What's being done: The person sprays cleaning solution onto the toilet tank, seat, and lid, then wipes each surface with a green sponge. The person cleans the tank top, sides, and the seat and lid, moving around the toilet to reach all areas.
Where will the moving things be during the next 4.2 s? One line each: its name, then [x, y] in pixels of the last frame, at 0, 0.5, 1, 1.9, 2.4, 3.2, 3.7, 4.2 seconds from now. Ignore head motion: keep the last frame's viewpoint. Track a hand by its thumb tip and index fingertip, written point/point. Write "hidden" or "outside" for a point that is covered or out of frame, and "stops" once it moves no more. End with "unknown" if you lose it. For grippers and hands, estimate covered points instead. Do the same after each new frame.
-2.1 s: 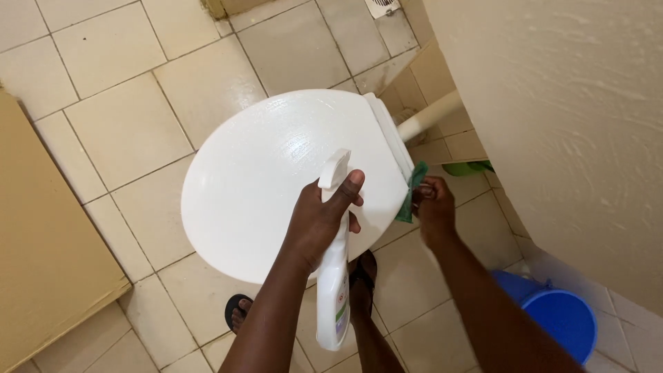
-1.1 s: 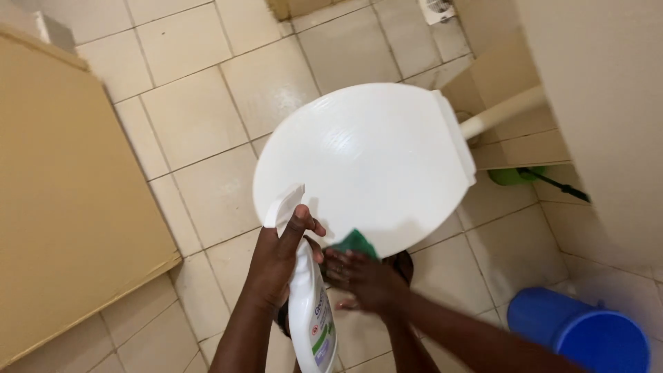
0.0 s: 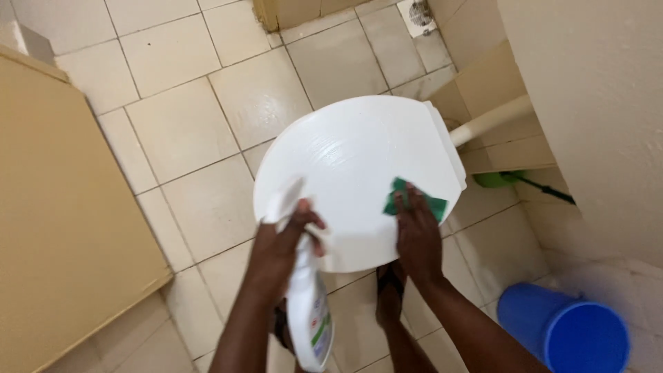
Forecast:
white spray bottle: [305, 288] [425, 166] [327, 78] [362, 77] [385, 92] [372, 77] stops
green sponge pad: [414, 201] [448, 171] [413, 192] [429, 163] [502, 139] [529, 108] [515, 113] [520, 108]
left hand: [303, 204]/[307, 203] [516, 78]/[474, 127] [425, 31]/[395, 73] [426, 97]/[416, 86] [436, 123]/[438, 101] [430, 98]/[424, 89] [432, 93]/[424, 88] [433, 89]/[427, 86]
right hand: [399, 217]/[398, 191] [448, 187]/[443, 181] [423, 177]/[427, 173] [457, 164]/[456, 164] [514, 152]/[518, 148] [509, 125]/[517, 133] [504, 111]/[518, 117] [531, 109]/[542, 115]

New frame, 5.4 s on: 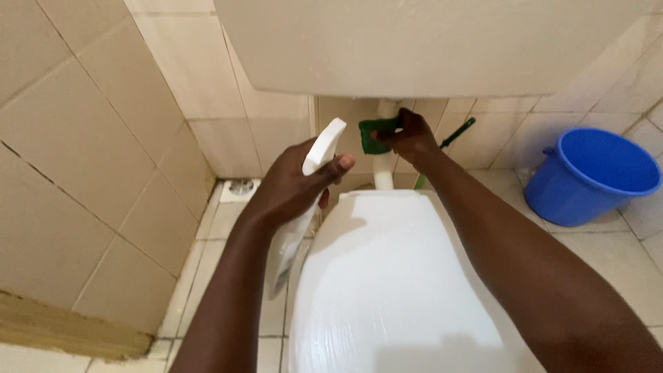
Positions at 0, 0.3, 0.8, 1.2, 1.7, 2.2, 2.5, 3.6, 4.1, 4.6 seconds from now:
white spray bottle: [297, 226] [285, 230] [280, 232] [260, 231] [248, 246] [250, 247] [248, 248] [236, 240] [205, 229] [224, 348]
green sponge pad: [378, 135] [369, 167] [392, 149] [434, 140] [423, 134] [430, 181] [481, 176] [346, 101] [304, 91] [428, 269]
left hand: [346, 165]/[334, 179] [334, 170]/[325, 181] [330, 167]/[324, 180] [298, 157]/[297, 175] [280, 158]/[285, 182] [286, 161]/[292, 183] [280, 159]/[288, 184] [257, 146]/[270, 182] [217, 137]/[238, 169] [302, 277]/[296, 294]
right hand: [381, 150]/[385, 144] [368, 166]/[384, 164] [400, 153]/[400, 150] [452, 150]/[454, 151] [443, 152]/[446, 148] [449, 166]/[443, 157] [497, 164]/[493, 171] [357, 104]/[358, 96] [316, 104]/[313, 96] [442, 293]/[422, 268]

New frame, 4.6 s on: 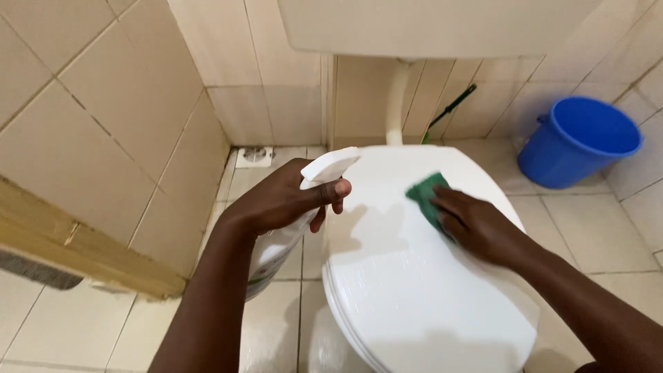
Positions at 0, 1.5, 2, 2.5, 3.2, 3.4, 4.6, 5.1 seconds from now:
white spray bottle: [285, 236] [292, 298] [262, 285] [279, 211] [329, 144] [330, 129] [323, 130] [322, 131]
green sponge pad: [432, 200] [447, 318] [469, 321] outside [496, 2] [473, 12] outside [378, 37]
white toilet lid: [423, 259] [423, 259] [438, 251] [474, 45] [454, 25] stops
left hand: [342, 185]/[334, 203] [344, 252]/[336, 267] [294, 230]/[310, 228] [290, 137]/[299, 105] [352, 62]/[355, 98] [371, 59]/[363, 86] [349, 38]/[352, 75] [348, 36]/[347, 77]
right hand: [443, 217]/[426, 201] outside/[424, 339] [482, 372]/[455, 340] outside [470, 29]/outside [426, 55]/[439, 7] [403, 27]/outside [375, 89]/[369, 37]

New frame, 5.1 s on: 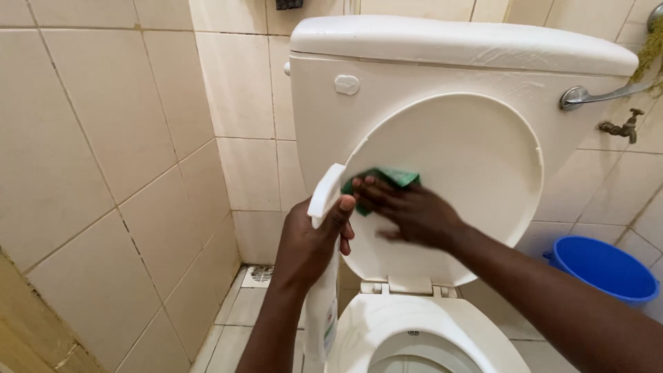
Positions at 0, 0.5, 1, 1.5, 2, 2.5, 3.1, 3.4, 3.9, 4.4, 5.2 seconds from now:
white spray bottle: [324, 271] [313, 279] [305, 281] [330, 293] [365, 290] [367, 299] [362, 301] [358, 293] [360, 294] [342, 302] [326, 336]
green sponge pad: [379, 186] [424, 150] [401, 168] [455, 208] [481, 221] [453, 216] [445, 254] [460, 182] [496, 172] [423, 217] [402, 202]
left hand: [350, 195]/[350, 224] [338, 191]/[335, 216] [337, 193]/[340, 226] [369, 213]/[364, 246] [405, 218]/[401, 248] [404, 226]/[402, 252] [400, 219]/[396, 248] [405, 226]/[390, 257] [402, 221]/[394, 246] [394, 240]/[380, 273] [376, 264]/[363, 289]
right hand: [378, 227]/[371, 186] [382, 204]/[387, 159] [376, 224]/[378, 176] [432, 250]/[439, 207] [465, 240]/[460, 220] [466, 233]/[457, 213] [452, 248]/[458, 247] [472, 184]/[485, 183] [502, 179]/[513, 177] [434, 244]/[427, 229] [418, 239]/[417, 218]

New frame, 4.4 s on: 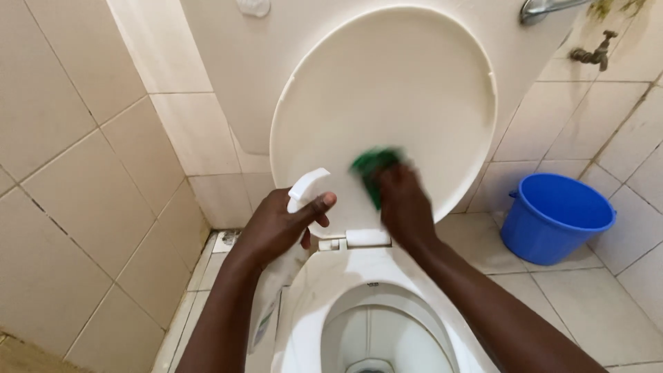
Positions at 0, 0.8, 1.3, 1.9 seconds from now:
white spray bottle: [280, 269] [266, 304] [243, 298] [226, 293]
green sponge pad: [376, 171] [352, 157] [280, 182] [288, 209]
left hand: [331, 200]/[322, 235] [315, 227]/[307, 253] [282, 220]/[282, 245] [267, 210]/[271, 240]
right hand: [389, 198]/[381, 184] [371, 195]/[369, 173] [290, 227]/[283, 184] [291, 209]/[297, 217]

